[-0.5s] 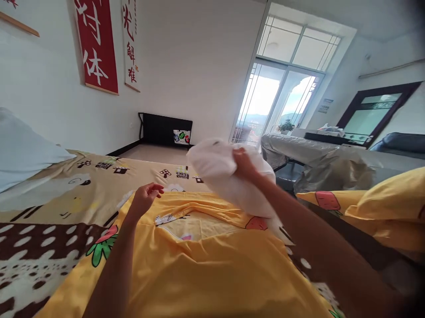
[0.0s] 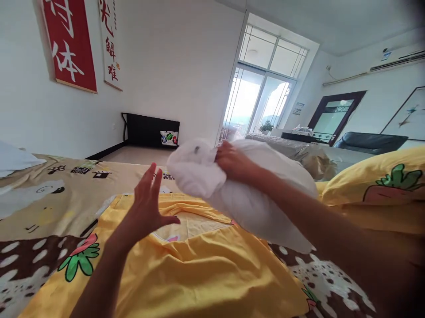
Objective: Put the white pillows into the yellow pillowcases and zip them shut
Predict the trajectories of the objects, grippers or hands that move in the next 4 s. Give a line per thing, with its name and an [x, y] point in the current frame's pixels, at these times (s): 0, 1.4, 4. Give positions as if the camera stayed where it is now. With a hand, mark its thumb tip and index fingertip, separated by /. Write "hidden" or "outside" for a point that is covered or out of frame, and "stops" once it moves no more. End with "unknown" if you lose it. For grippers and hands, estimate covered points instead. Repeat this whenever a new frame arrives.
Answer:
white pillow: [256, 190] [233, 210] [241, 213]
yellow pillowcase with carrot print: [186, 265] [186, 265] [174, 263]
left hand: [181, 217]/[163, 173] [182, 204]/[179, 201] [163, 227]/[167, 217]
right hand: [209, 165]/[217, 171] [194, 216]/[196, 179] [191, 214]/[192, 211]

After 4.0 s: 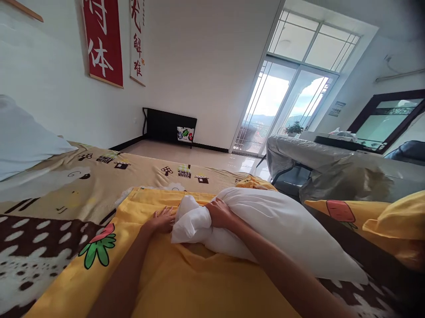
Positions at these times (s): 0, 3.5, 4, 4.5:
yellow pillowcase with carrot print: [186, 269] [173, 250] [166, 266] [164, 263]
left hand: [175, 227]/[180, 217] [191, 266]/[196, 250] [190, 233]/[190, 233] [172, 231]/[177, 231]
right hand: [207, 218]/[208, 216] [193, 214]/[195, 210] [188, 214]/[189, 215] [177, 216]/[178, 214]

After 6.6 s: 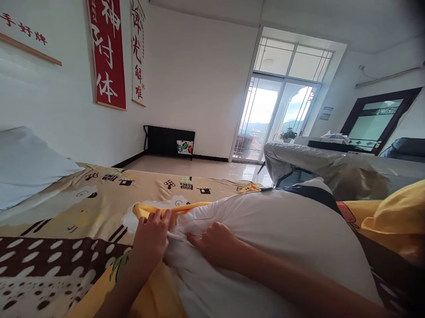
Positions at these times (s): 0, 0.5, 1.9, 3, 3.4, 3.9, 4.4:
white pillow: [279, 247] [287, 250] [283, 245] [288, 235] [266, 234] [268, 238] [270, 243]
yellow pillowcase with carrot print: [151, 284] [144, 287] [183, 231] [201, 238] [194, 248] [192, 237] [187, 235]
left hand: [157, 228]/[168, 214] [155, 233]/[163, 226] [160, 213]/[159, 215] [232, 257]/[234, 246] [212, 230]/[211, 234] [223, 233]/[231, 227] [153, 219]/[152, 227]
right hand: [200, 245]/[190, 238] [198, 252]/[190, 245] [223, 184]/[223, 185] [226, 219]/[216, 214] [223, 237]/[216, 241] unknown

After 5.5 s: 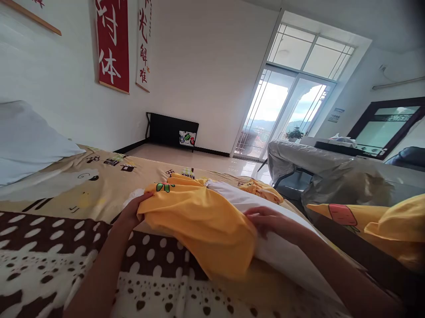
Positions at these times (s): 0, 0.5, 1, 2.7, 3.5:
yellow pillowcase with carrot print: [203, 230] [199, 228] [202, 230] [203, 231] [204, 239]
left hand: [154, 195]/[158, 194] [155, 206]/[147, 209] unknown
right hand: [243, 216]/[241, 219] [223, 191]/[222, 190] [177, 190]/[175, 192] [187, 231]/[186, 235] [188, 194]/[196, 198]

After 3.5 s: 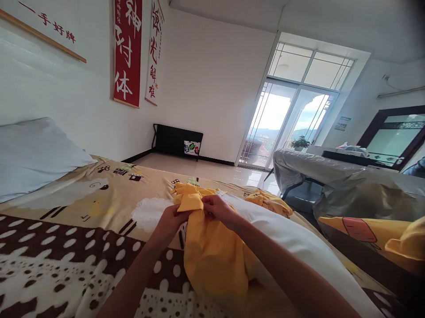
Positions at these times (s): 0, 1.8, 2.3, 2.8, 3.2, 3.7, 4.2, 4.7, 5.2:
yellow pillowcase with carrot print: [212, 252] [198, 237] [208, 232] [208, 230] [209, 242] [211, 250] [212, 254] [215, 258] [209, 255]
left hand: [193, 212]/[194, 211] [148, 202]/[154, 193] [146, 196]/[156, 189] [147, 200]/[149, 188] [163, 199]/[167, 193] [175, 205]/[172, 209] [172, 202]/[172, 199] [172, 201]/[171, 205] [185, 202]/[183, 210]
right hand: [196, 205]/[203, 209] [235, 256]/[235, 262] [231, 205]/[234, 209] [226, 196]/[234, 199] [180, 198]/[177, 202] [178, 185]/[181, 188] [173, 203]/[181, 207] [177, 200]/[184, 206] [180, 200]/[186, 207]

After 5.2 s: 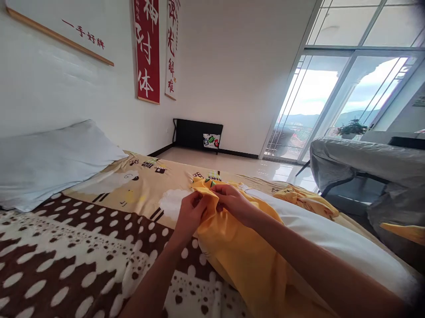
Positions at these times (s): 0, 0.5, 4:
white pillow: [319, 243] [319, 243] [340, 273]
yellow pillowcase with carrot print: [239, 252] [240, 247] [222, 242]
left hand: [211, 196]/[208, 203] [207, 193]/[208, 196] [186, 212]/[179, 218]
right hand: [207, 194]/[212, 201] [209, 192]/[212, 201] [271, 210]/[271, 209]

